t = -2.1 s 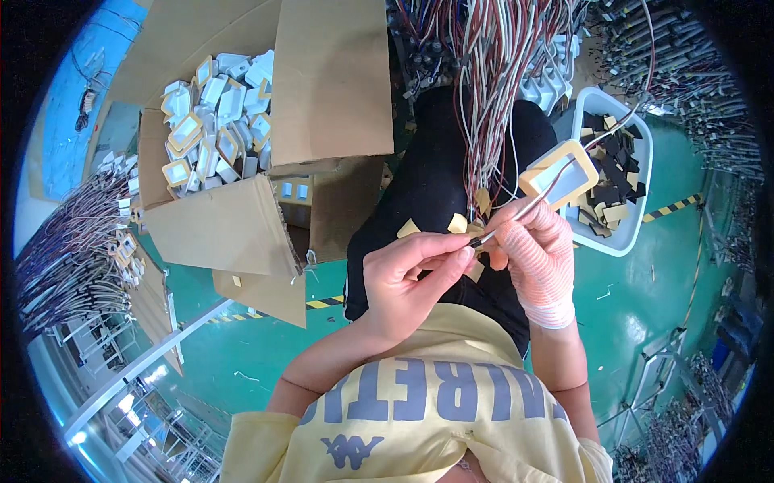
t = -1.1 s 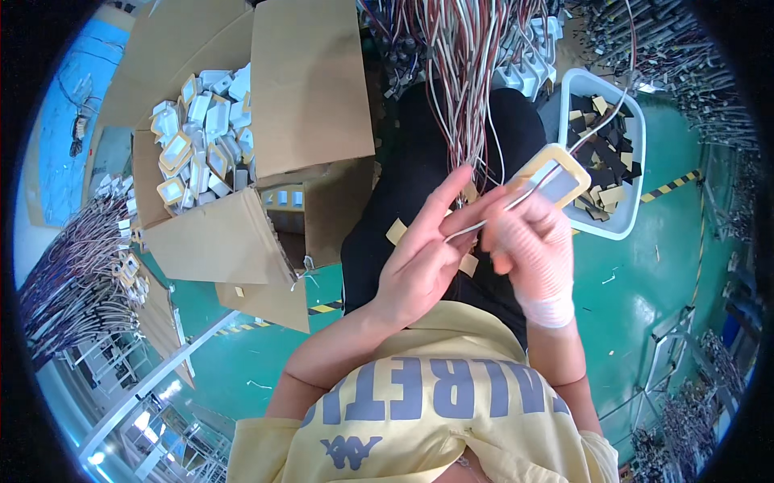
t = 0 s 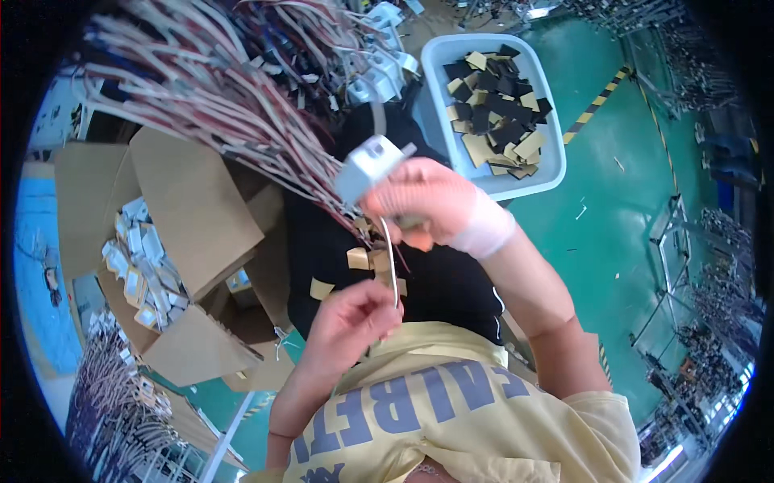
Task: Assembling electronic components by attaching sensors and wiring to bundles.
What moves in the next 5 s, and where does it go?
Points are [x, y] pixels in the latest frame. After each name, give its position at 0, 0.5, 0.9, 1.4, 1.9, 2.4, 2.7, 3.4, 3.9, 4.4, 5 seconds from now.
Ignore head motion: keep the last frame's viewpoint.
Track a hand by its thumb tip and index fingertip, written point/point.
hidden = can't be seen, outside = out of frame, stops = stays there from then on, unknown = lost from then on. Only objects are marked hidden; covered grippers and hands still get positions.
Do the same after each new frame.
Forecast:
white plastic housing with yellow rim: [370, 167] [358, 121] [387, 111] [372, 122] [400, 148] [371, 151] [388, 150] [377, 141] [367, 144] [371, 145] [417, 145]
red and white wire lead: [391, 256] [365, 183] [410, 179] [395, 195] [409, 219] [396, 217] [398, 217] [394, 208] [388, 206] [388, 206] [415, 212]
black adhesive foam pad: hidden hidden [479, 179] [409, 227] [418, 277] [408, 259] [419, 253] [455, 233] [390, 241] [390, 246] [403, 256]
left hand: [387, 308]/[389, 309] [359, 252]/[373, 249] [408, 242]/[420, 222] [394, 237]/[407, 232] [388, 277]/[414, 265] [390, 271]/[410, 260] [398, 279]/[408, 273] [384, 260]/[387, 252] [383, 266]/[354, 250] [388, 268]/[383, 244] [393, 278]/[395, 264]
right hand: [371, 201]/[364, 216] [508, 169]/[506, 163] [482, 182]/[488, 196] [490, 182]/[477, 175] [425, 263]/[416, 261] [429, 273]/[432, 265] [428, 265]/[433, 267] [476, 229]/[460, 235] [411, 231]/[415, 242] [405, 237]/[401, 240] [397, 254]/[394, 250]

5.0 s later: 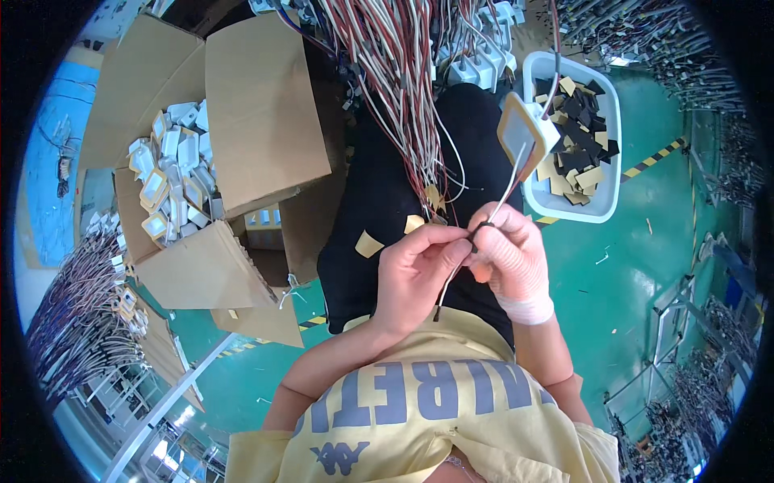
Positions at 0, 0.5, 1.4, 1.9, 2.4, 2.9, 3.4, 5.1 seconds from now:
white plastic housing with yellow rim: [527, 136] [510, 177] [470, 319] [463, 321] [454, 274] [432, 224] [407, 220] [456, 297]
red and white wire lead: [505, 196] [515, 246] [485, 260] [513, 254] [494, 200] [445, 121] [450, 138] [530, 256]
black adhesive foam pad: [480, 233] [499, 299] [456, 326] [468, 298] [456, 230] [414, 168] [406, 197] [480, 281]
left hand: [463, 252]/[466, 239] [507, 180]/[522, 121] [441, 305]/[472, 287] [432, 302]/[467, 290] [396, 229]/[454, 229] [349, 181]/[438, 179] [408, 231]/[409, 189] [476, 321]/[451, 259]
right hand: [480, 229]/[472, 225] [511, 299]/[492, 292] [479, 290]/[481, 292] [489, 276]/[488, 289] [517, 229]/[500, 225] [435, 292]/[429, 298] [522, 266]/[476, 234] [478, 284]/[482, 279]

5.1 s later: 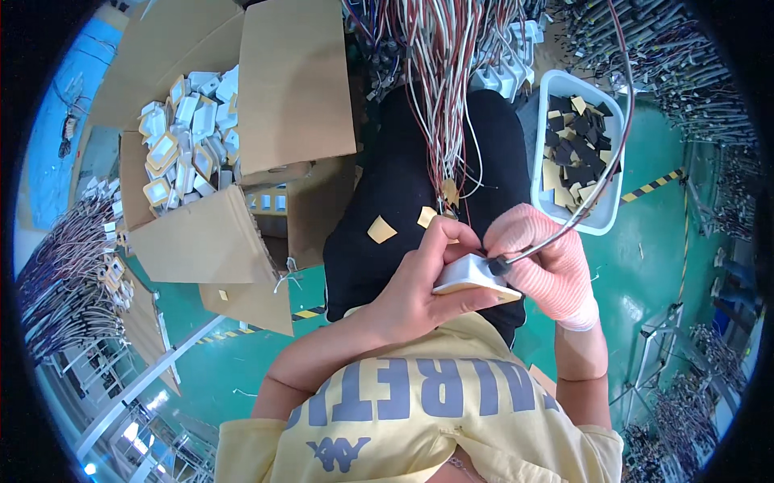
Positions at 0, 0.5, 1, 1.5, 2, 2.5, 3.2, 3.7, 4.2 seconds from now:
white plastic housing with yellow rim: [474, 279] [474, 293] [466, 269] [472, 252] [462, 293] [467, 296] [458, 257] [454, 260] [461, 285]
red and white wire lead: [547, 244] [547, 244] [537, 228] [525, 197] [547, 253] [553, 254] [538, 210] [539, 215] [548, 228]
black adhesive foam pad: [498, 264] [498, 270] [490, 253] [486, 232] [494, 272] [501, 276] hidden hidden hidden
gray tape roll: hidden hidden [516, 284] [512, 256] [473, 232] [491, 238] [474, 215] [518, 267] [497, 229]
left hand: [493, 303]/[471, 243] [488, 299]/[481, 263] [484, 290]/[458, 239] [454, 253]/[453, 233] [473, 306]/[488, 256] [486, 299]/[479, 279] [477, 275]/[459, 240] [484, 283]/[473, 244] [483, 297]/[481, 263]
right hand: [501, 263]/[502, 262] [523, 293]/[488, 236] [516, 311]/[507, 267] [546, 239]/[494, 260] [522, 285]/[515, 251] [486, 251]/[493, 230] [552, 258]/[525, 227] [516, 312]/[513, 277] [509, 269]/[500, 226]

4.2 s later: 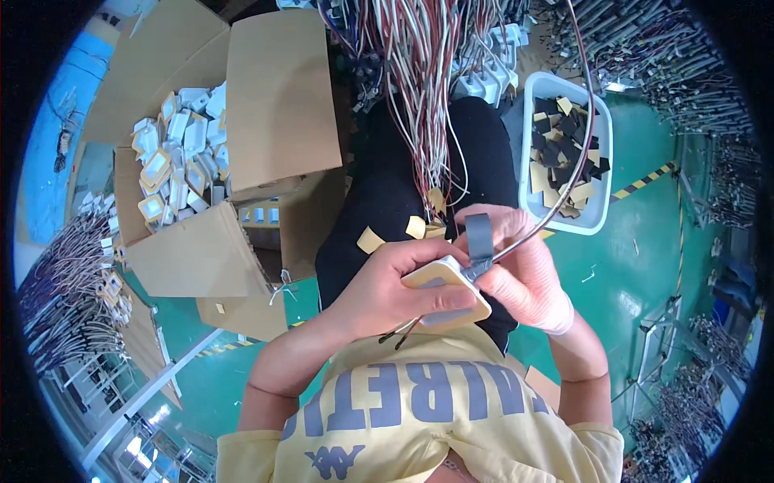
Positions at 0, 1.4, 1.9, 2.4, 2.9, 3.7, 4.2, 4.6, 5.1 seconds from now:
white plastic housing with yellow rim: [446, 293] [440, 257] [444, 238] [453, 260] [586, 141] hidden hidden hidden hidden
red and white wire lead: [532, 233] [530, 212] [527, 201] [484, 153] hidden hidden hidden hidden hidden
red and white wire lead: hidden hidden hidden hidden hidden [461, 63] [533, 161] [479, 136] [520, 126]
gray tape roll: [479, 237] [474, 221] [489, 231] hidden hidden hidden hidden hidden hidden
bundle of red and white wires: [421, 70] [421, 70] [421, 70] [421, 70] [421, 70] [373, 25] [412, 29] stops
left hand: [468, 304]/[466, 271] [469, 263]/[462, 246] [459, 233]/[458, 221] [454, 220]/[472, 224] [420, 144]/[383, 104] [430, 116]/[424, 96] [421, 160]/[394, 132] [410, 218]/[408, 200] [202, 131]/[191, 133]
right hand: [492, 276]/[483, 234] [491, 249]/[494, 201] [470, 245]/[475, 236] [471, 243]/[464, 226] [603, 137]/[594, 126] [465, 103]/[468, 108] [495, 199]/[484, 202] [431, 202]/[422, 202] [481, 163]/[479, 171]

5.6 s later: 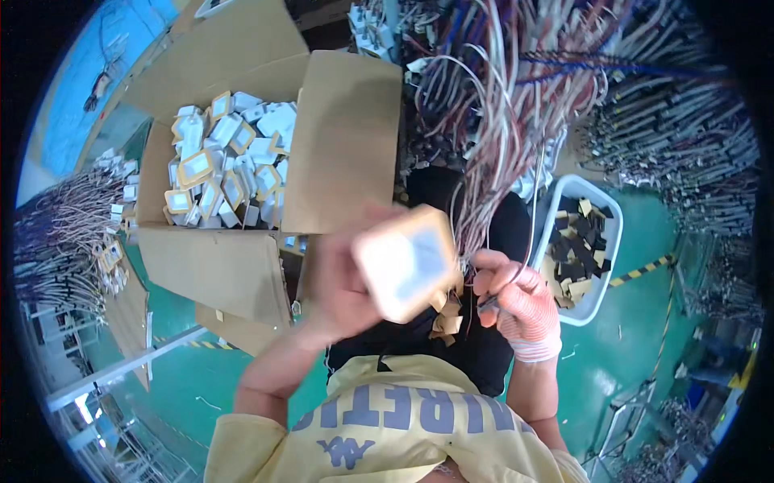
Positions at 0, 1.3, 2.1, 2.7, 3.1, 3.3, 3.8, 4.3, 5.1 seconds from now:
white plastic housing with yellow rim: [408, 261] [476, 293] [476, 313] [483, 304] [506, 301] [517, 292] [543, 235] [537, 237] [562, 239]
red and white wire lead: [524, 266] [578, 267] [579, 265] [561, 250] [524, 240] [538, 244] [537, 279] [526, 278] [533, 277]
left hand: [399, 271]/[360, 221] [495, 337]/[492, 257] [494, 350]/[494, 292] [495, 315]/[503, 294] [496, 278]/[516, 272] [513, 301]/[520, 271] [486, 315]/[482, 260] [467, 334]/[473, 307] [460, 323]/[463, 295]
right hand: [508, 293]/[495, 293] [512, 289]/[519, 284] [502, 300]/[511, 286] [538, 265]/[524, 266] [536, 304]/[539, 298] [513, 298]/[519, 291] [517, 318]/[504, 318] [497, 311]/[493, 303] [505, 293]/[501, 297]

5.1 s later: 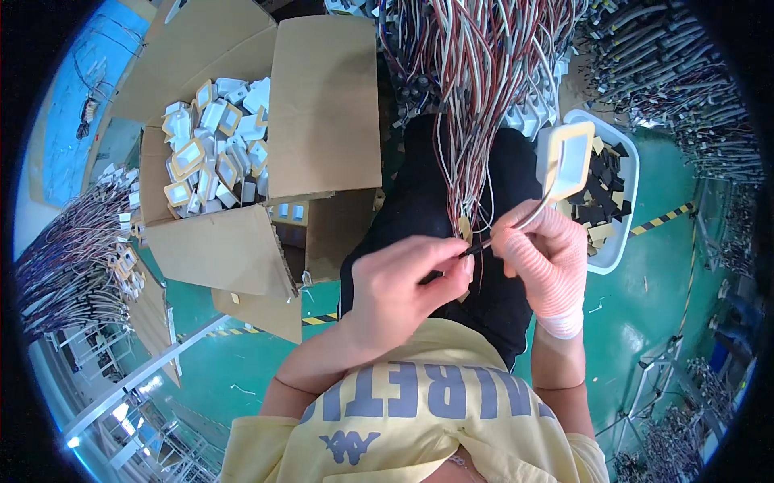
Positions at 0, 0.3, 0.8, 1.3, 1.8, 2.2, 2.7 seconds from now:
white plastic housing with yellow rim: [565, 159] [548, 155] [538, 161] [527, 164] [531, 150] [510, 91] [518, 99]
red and white wire lead: [538, 208] [525, 205] [522, 208] [485, 225] [483, 193] [463, 134] [510, 166]
left hand: [461, 271]/[459, 236] [397, 181]/[504, 169] [476, 256]/[490, 178] [441, 258]/[476, 180] [472, 210]/[470, 199] [431, 183]/[443, 187] [498, 216]/[504, 222]
right hand: [505, 227]/[503, 234] [494, 228]/[492, 244] [482, 238]/[479, 245] [525, 191]/[514, 202] [503, 176]/[496, 190] [530, 196]/[508, 188] [561, 185]/[566, 176]

